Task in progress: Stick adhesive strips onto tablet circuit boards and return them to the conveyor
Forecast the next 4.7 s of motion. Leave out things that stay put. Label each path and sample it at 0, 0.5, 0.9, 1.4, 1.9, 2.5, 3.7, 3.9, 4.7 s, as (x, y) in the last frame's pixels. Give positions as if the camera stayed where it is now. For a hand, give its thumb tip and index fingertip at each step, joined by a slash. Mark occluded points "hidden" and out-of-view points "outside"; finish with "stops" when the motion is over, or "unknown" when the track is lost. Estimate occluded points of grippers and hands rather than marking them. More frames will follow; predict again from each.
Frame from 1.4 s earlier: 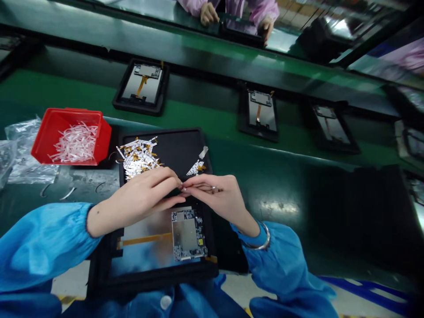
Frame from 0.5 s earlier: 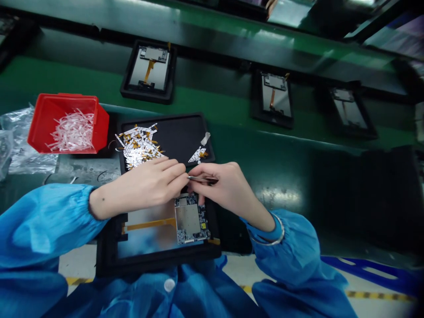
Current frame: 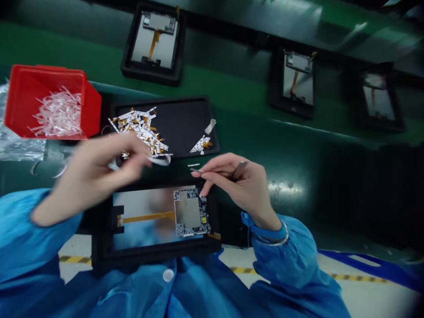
metal tweezers: (222, 173) (212, 195) (215, 186) (220, 175) (224, 164) (227, 165) (230, 166) (230, 167) (245, 239)
white adhesive strip with orange tab: (193, 171) (188, 182) (187, 181) (192, 181) (193, 183) (195, 185) (195, 186) (195, 186) hidden
right hand: (201, 174)/(199, 173) (205, 182)/(194, 186) (199, 186)/(195, 188) unknown

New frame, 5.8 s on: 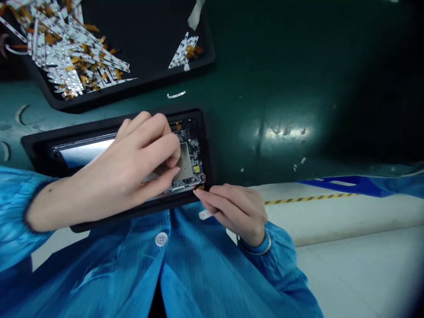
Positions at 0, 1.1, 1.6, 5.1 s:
metal tweezers: (211, 212) (204, 206) (213, 192) hidden
left hand: (176, 164)/(170, 167) (176, 174)/(173, 174) (177, 169)/(173, 173) unknown
right hand: (200, 194)/(196, 197) (200, 190)/(195, 194) (203, 184)/(205, 194) unknown

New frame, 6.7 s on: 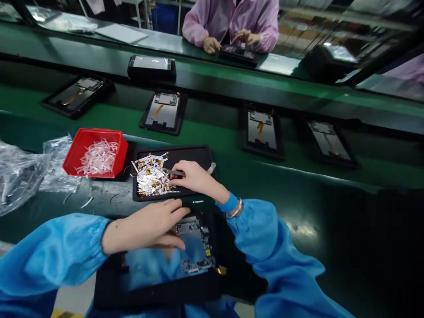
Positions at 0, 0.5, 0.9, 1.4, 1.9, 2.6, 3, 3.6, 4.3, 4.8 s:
metal tweezers: (176, 173) (185, 178) (209, 177) (209, 217) (212, 232) (220, 216) (225, 206) (218, 195) stops
white adhesive strip with orange tab: hidden (170, 180) (182, 183) (188, 203) (190, 217) (191, 217) (194, 217) (200, 218) stops
left hand: (190, 252)/(192, 216) (173, 186)/(171, 186) (183, 185)/(176, 194) (174, 201)/(161, 214) (149, 198)/(148, 199) (184, 224)/(190, 219) (187, 216)/(189, 215) (187, 218)/(198, 214) (196, 225)/(202, 217) (186, 230)/(199, 224)
right hand: (170, 183)/(173, 179) (175, 184)/(180, 185) (183, 187)/(186, 183) (197, 199)/(189, 204) (206, 216)/(195, 218) (209, 219)/(199, 221) (217, 212)/(208, 209) (206, 204)/(213, 197) (205, 205)/(218, 201) (204, 205)/(217, 203)

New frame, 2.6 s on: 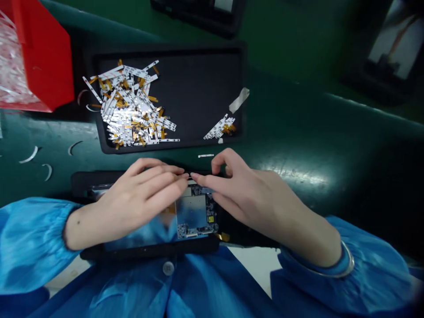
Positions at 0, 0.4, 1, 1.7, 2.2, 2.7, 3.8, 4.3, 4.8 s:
metal tweezers: (239, 183) (256, 171) (243, 149) (249, 153) (253, 154) (250, 153) (255, 155) (267, 156) (242, 236)
white adhesive strip with orange tab: (189, 179) (194, 181) (203, 180) (205, 183) (201, 181) (202, 182) (201, 183) hidden hidden
left hand: (177, 193)/(187, 183) (184, 180)/(186, 178) (183, 181)/(200, 175) (196, 192)/(206, 180) (181, 197)/(201, 189) (182, 199)/(200, 189) (186, 197)/(200, 188) (186, 200)/(201, 189) (184, 202)/(200, 198)
right hand: (216, 182)/(200, 181) (235, 178)/(220, 174) (217, 165)/(231, 151) (216, 166)/(239, 159) (215, 169)/(240, 164) (219, 170)/(240, 160) (218, 176)/(242, 165) (239, 166)/(253, 165) (225, 239)/(228, 237)

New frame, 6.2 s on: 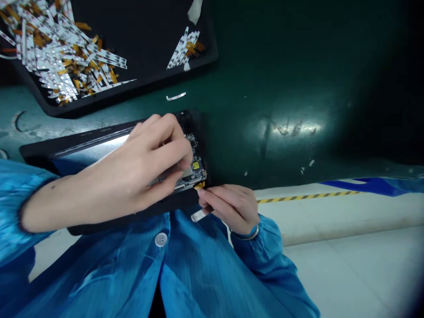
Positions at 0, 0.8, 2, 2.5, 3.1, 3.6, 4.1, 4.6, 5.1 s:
metal tweezers: (204, 212) (196, 203) hidden hidden hidden hidden hidden (104, 14) outside
open tablet in black holder: hidden hidden hidden hidden hidden hidden (127, 194) (134, 188) (134, 188)
white adhesive strip with orange tab: hidden hidden hidden hidden hidden hidden hidden (76, 43) (98, 2)
left hand: (182, 165)/(186, 168) (173, 179)/(186, 175) unknown
right hand: (208, 205)/(195, 200) (201, 196)/(195, 190) outside unknown

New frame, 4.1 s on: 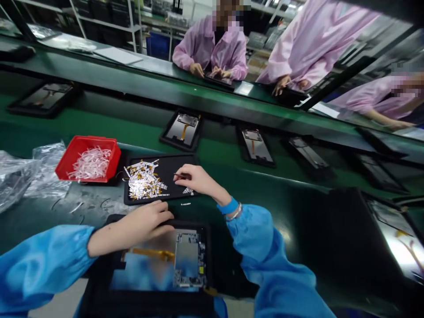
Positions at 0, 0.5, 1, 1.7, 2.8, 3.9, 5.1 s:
metal tweezers: hidden (175, 179) (183, 176) (190, 177) hidden (224, 218) (219, 213)
white adhesive strip with orange tab: hidden (162, 183) (174, 175) (171, 174) (190, 223) (193, 227) hidden
left hand: (176, 226)/(173, 226) (161, 180)/(159, 184) (166, 182)/(162, 179) (167, 172)/(158, 177) (150, 200)/(155, 198) (182, 229)/(189, 227) (196, 226)/(193, 223)
right hand: (175, 183)/(175, 181) (160, 185)/(168, 185) (174, 179)/(177, 179) (176, 177)/(177, 181) (200, 221)/(195, 224) (222, 206)/(220, 220) (209, 216)/(220, 211)

